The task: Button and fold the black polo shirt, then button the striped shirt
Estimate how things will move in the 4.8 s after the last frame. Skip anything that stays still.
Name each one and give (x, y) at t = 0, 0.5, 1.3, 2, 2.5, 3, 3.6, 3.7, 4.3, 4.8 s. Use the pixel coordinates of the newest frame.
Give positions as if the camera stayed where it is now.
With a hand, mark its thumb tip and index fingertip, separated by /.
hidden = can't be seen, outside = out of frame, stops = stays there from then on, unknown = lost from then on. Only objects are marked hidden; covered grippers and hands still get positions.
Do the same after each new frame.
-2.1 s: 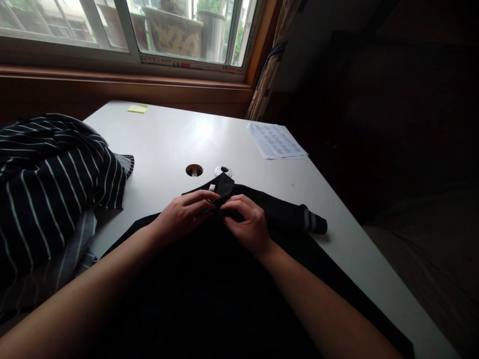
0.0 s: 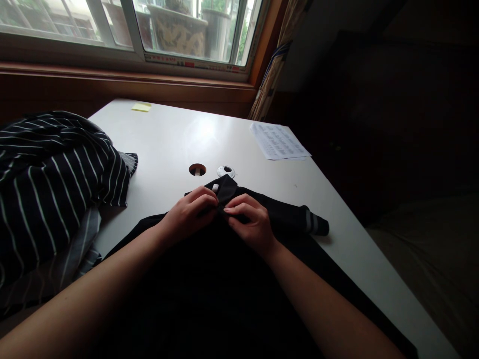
right hand: (230, 216)/(226, 216) (231, 216)/(227, 217) (230, 215)/(224, 213) (227, 219)/(222, 217) (227, 211)/(223, 207) (228, 215)/(222, 212) (228, 220)/(223, 217) stops

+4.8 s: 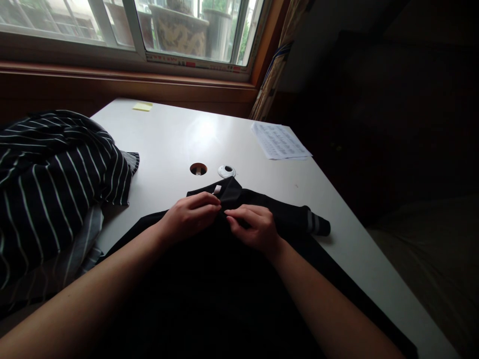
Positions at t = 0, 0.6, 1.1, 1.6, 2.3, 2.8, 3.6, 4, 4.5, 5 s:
black polo shirt: (221, 274) (221, 274) (221, 274) (220, 274) (220, 275) (221, 274) (221, 274) (222, 275) (221, 277) (217, 284)
left hand: (214, 214)/(220, 214) (213, 212)/(222, 211) (214, 214)/(222, 213) (214, 215)/(222, 212) (216, 217)/(223, 215) (215, 211)/(220, 206) (216, 203)/(216, 201) (211, 194)/(216, 196) (204, 195)/(201, 186) (199, 187)/(196, 174)
right hand: (230, 220)/(224, 216) (231, 218)/(224, 213) (228, 213)/(224, 208) (226, 214)/(226, 210) (225, 219)/(225, 213) (224, 217)/(225, 212) (237, 201)/(241, 193) (239, 199)/(243, 186) (243, 202)/(240, 189) (263, 206)/(257, 195)

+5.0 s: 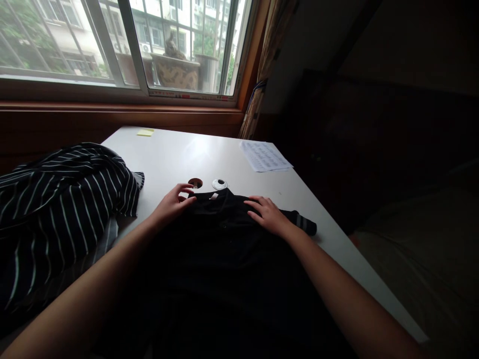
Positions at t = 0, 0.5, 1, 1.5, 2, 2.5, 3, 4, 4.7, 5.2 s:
black polo shirt: (214, 279) (221, 276) (232, 268) (228, 263) (224, 260) (223, 253) (222, 253) (222, 249) stops
left hand: (196, 197)/(194, 188) (180, 203)/(185, 190) (209, 207)/(216, 201) (207, 250)/(219, 229) (215, 224)/(220, 209) (206, 208)/(206, 192) (197, 201)/(194, 184) (210, 195)/(206, 181) (220, 214)/(228, 201) (219, 219)/(231, 207)
right hand: (250, 212)/(245, 203) (287, 238)/(282, 224) (298, 208)/(289, 206) (240, 229)/(234, 214) (228, 224)/(225, 205) (241, 206)/(241, 191) (252, 204)/(255, 191) (231, 204)/(228, 191) (242, 198)/(243, 186) (244, 197)/(244, 186)

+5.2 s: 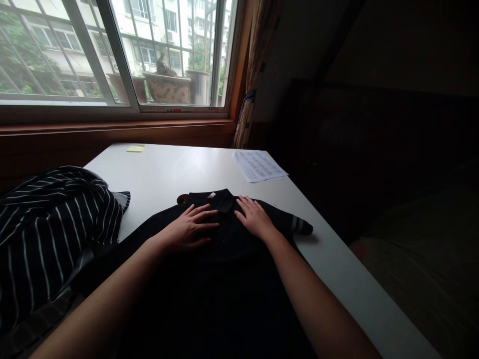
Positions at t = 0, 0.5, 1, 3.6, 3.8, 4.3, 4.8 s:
black polo shirt: (213, 271) (212, 272) (212, 278) (212, 291) (212, 292) (212, 290) (207, 287)
left hand: (208, 241)/(221, 227) (207, 239)/(219, 223) (209, 242)/(220, 222) outside/(166, 342) (198, 288)/(212, 275) (234, 229)/(235, 215) (228, 223)/(227, 208)
right hand: (236, 212)/(237, 200) (237, 214)/(237, 201) (260, 219)/(256, 206) (290, 229)/(290, 226) (288, 234)/(299, 239) (282, 207)/(285, 203) (287, 213)/(293, 223)

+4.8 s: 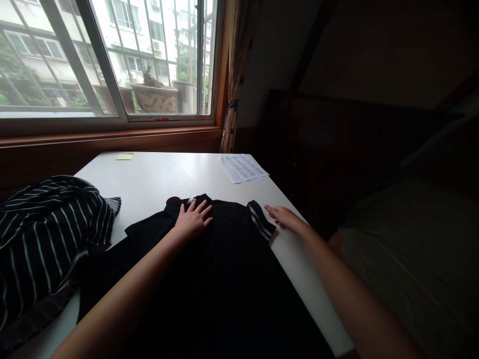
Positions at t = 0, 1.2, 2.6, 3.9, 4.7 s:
left hand: (213, 219)/(213, 206) (240, 229)/(238, 213) (219, 238)/(227, 213) (233, 220)/(235, 205) (223, 205)/(226, 192)
right hand: (265, 207)/(271, 216) (275, 214)/(278, 204) (268, 256)/(255, 249) (254, 254)/(243, 241) (243, 272)/(236, 247)

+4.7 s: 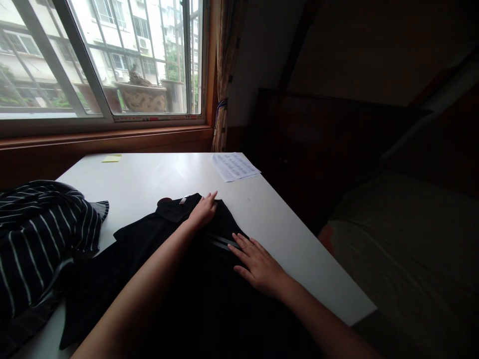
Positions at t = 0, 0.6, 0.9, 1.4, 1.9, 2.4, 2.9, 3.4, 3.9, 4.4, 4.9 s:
left hand: (216, 204)/(219, 191) (194, 266)/(202, 243) (189, 258)/(192, 232) (165, 243)/(164, 223) (165, 243)/(164, 223) (159, 243)/(157, 222) (156, 242)/(156, 222) (155, 242)/(156, 222) (175, 251)/(177, 231) (171, 248)/(169, 226) unknown
right hand: (236, 269)/(229, 245) (234, 257)/(228, 238) (209, 230)/(212, 212) unknown

